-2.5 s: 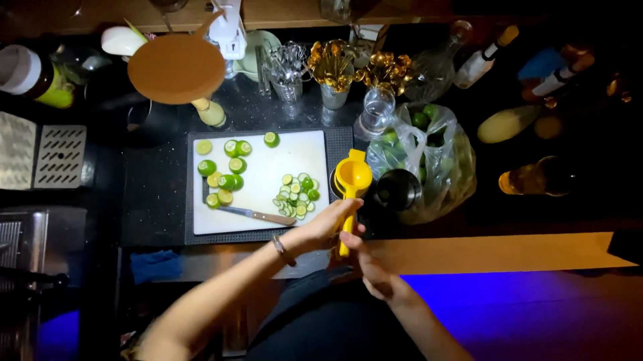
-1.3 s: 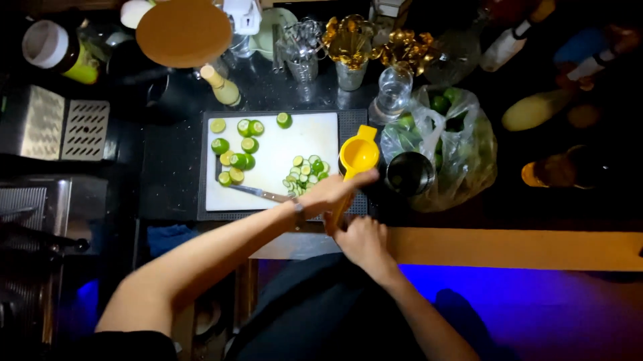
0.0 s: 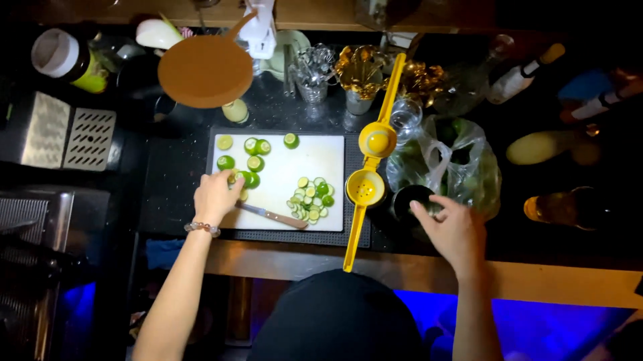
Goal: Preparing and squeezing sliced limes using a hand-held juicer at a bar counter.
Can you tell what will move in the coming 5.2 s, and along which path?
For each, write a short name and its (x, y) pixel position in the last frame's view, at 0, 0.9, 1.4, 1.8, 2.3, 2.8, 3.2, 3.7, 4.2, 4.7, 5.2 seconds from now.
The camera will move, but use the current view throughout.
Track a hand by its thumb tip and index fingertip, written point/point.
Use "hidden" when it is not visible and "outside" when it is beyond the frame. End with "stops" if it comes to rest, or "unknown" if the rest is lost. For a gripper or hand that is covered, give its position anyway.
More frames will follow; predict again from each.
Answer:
yellow hand-held citrus juicer: (366, 185) (366, 185) (359, 191) (354, 191) (346, 186) (348, 175) (360, 199) (362, 196) (356, 191) stops
lime half: (236, 178) (316, 189) (359, 195) hidden hidden hidden hidden (361, 182) (370, 179) hidden hidden
left hand: (243, 182)/(230, 172) (338, 192)/(337, 190) (339, 218)/(357, 234) (343, 204)/(370, 229) (350, 200)/(357, 210) (353, 205)/(335, 209) (350, 200)/(363, 218) (363, 211)/(362, 228) (268, 177)/(258, 163) (269, 189)/(258, 176) (346, 198)/(343, 185)
right hand: (414, 208)/(431, 202) (399, 181)/(410, 167) (387, 93)/(393, 92) (365, 239)/(375, 255) (334, 247)/(330, 257) (322, 241)/(318, 229) (342, 242)/(354, 265) (352, 186)/(370, 181) (366, 187)/(379, 178) (408, 216)/(418, 208) (409, 220)/(416, 205)

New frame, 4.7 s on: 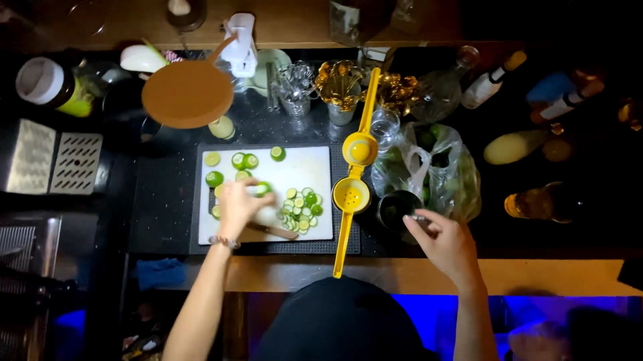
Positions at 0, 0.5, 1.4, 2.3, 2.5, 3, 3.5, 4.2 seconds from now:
yellow hand-held citrus juicer: (352, 192) (352, 192) (354, 204) (356, 194) (369, 210) (379, 220) (356, 205) (334, 190)
lime half: (261, 189) hidden hidden hidden hidden hidden (351, 217) (335, 198)
left hand: (272, 198)/(261, 185) (347, 206)/(344, 193) (331, 223)/(362, 239) (345, 231)/(354, 228) (364, 237)/(348, 232) (385, 241)/(373, 238) (354, 217)/(347, 242) (324, 202)/(331, 220)
right hand: (409, 222)/(417, 214) (410, 225)/(416, 212) (363, 212)/(363, 219) (318, 261)/(317, 261) (327, 267)/(334, 250) (339, 261)/(341, 273) (389, 176)/(374, 181) (354, 202)/(369, 192)

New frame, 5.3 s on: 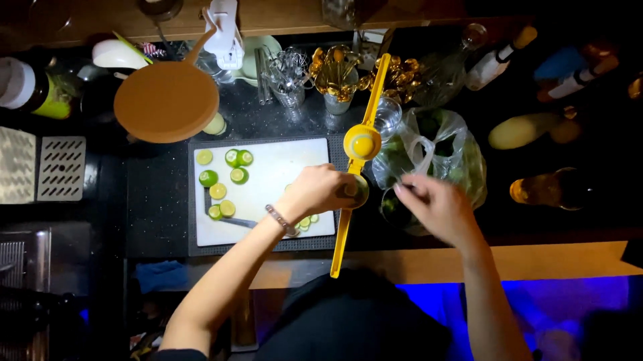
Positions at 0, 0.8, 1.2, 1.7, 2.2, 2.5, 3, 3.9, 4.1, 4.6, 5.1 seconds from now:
yellow hand-held citrus juicer: (353, 187) (356, 191) (344, 183) (336, 179) (342, 173) (342, 180) (365, 182) (360, 175) (360, 175) (360, 175) (367, 178)
lime half: (351, 189) (353, 195) hidden hidden hidden hidden (364, 186) hidden hidden hidden hidden
lime half: (238, 175) (238, 175) (238, 175) (238, 175) (238, 175) (238, 175) (238, 175) (245, 163) (312, 167) (343, 176) (366, 183)
left hand: (353, 203)/(345, 194) (324, 204)/(344, 218) (349, 205)/(357, 210) (339, 200)/(335, 208) (345, 201)/(328, 204) (337, 176)/(339, 203) (366, 203)/(366, 222) (256, 166)/(241, 165) (317, 179)/(311, 163) (364, 183)/(356, 180) (348, 202)/(374, 212)
right hand: (400, 191)/(404, 181) (360, 132)/(364, 117) (344, 240)/(343, 239) (308, 239)/(308, 261) (313, 228)/(313, 244) (314, 235)/(332, 251) (363, 187)/(371, 185) (423, 191)/(434, 189) (426, 189)/(435, 187) (406, 135)/(416, 130) (399, 71)/(387, 76)

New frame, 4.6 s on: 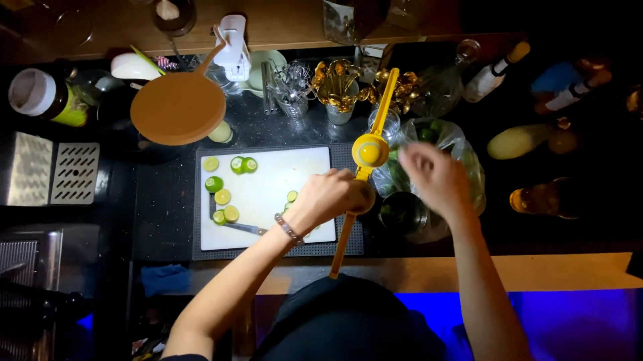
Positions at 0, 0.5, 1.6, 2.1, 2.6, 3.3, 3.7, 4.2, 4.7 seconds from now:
yellow hand-held citrus juicer: (359, 193) (363, 193) hidden hidden (374, 166) (378, 159) (376, 165) (369, 163) (369, 163)
lime half: (338, 189) (362, 199) hidden hidden hidden (373, 168) (370, 167) (416, 193) hidden
lime half: (250, 164) (250, 164) (250, 164) (250, 164) (250, 164) (250, 164) (250, 164) (250, 164) (265, 119)
left hand: (360, 198)/(352, 195) (343, 215)/(368, 227) unknown
right hand: (401, 155)/(411, 151) (396, 96)/(385, 101) (376, 113)/(377, 125) (316, 157)/(319, 169) (336, 233)/(335, 246) (377, 152)/(385, 148) (369, 175)/(388, 168) (399, 199)/(411, 189) (385, 218)/(388, 212)

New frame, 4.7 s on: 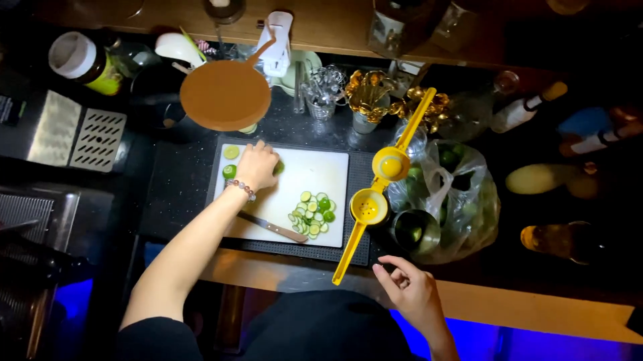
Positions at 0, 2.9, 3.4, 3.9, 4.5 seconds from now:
yellow hand-held citrus juicer: (370, 204) (363, 194) (342, 186) (348, 197) (348, 197)
lime half: (277, 166) hidden (340, 187) (389, 202) hidden
lime half: (262, 158) (262, 158) (262, 158) (262, 158) (242, 155)
left hand: (271, 176)/(270, 164) (350, 207)/(360, 209) (337, 212)/(342, 229) (334, 217)/(328, 236) (248, 160)/(242, 149)
right hand: (378, 270)/(382, 263) (400, 244)/(380, 258) (329, 194)/(348, 193) (379, 209)/(399, 201) (413, 247)/(418, 244)

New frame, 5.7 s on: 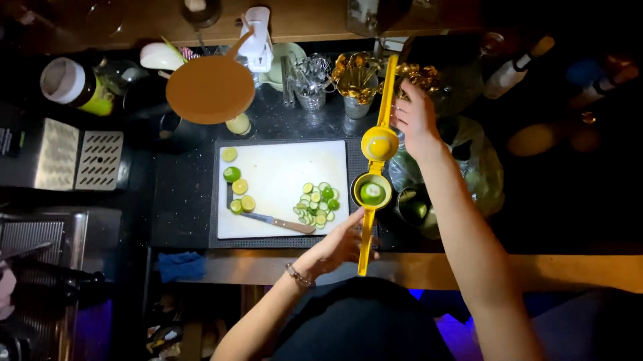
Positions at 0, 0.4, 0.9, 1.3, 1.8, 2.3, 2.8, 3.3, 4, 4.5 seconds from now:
yellow hand-held citrus juicer: (373, 188) (363, 177) (350, 171) (343, 161) (353, 178) (355, 191) (356, 188) (353, 188) (353, 188) (360, 200)
lime half: (373, 193) hidden hidden hidden hidden (355, 195) (364, 192) hidden hidden hidden
lime half: (248, 203) (248, 203) (248, 203) (248, 203) (248, 203) (248, 203) (248, 203) (237, 200) (348, 184) (363, 204)
left hand: (365, 213)/(374, 228) (365, 187)/(372, 211) (355, 184)/(351, 196) (343, 190)/(332, 195) (356, 198)/(342, 209) (354, 212)/(351, 228) (362, 212)/(362, 228) (241, 208)/(232, 202) (334, 179)/(342, 206) (350, 229)/(360, 235)
right hand: (409, 84)/(403, 85) (364, 225)/(373, 223) (323, 229)/(321, 235) (295, 209)/(295, 218) (313, 225)/(314, 240) (359, 177)/(360, 176) (360, 202)/(375, 192) (399, 205)/(412, 195) (350, 197)/(358, 175) (403, 140)/(411, 144)

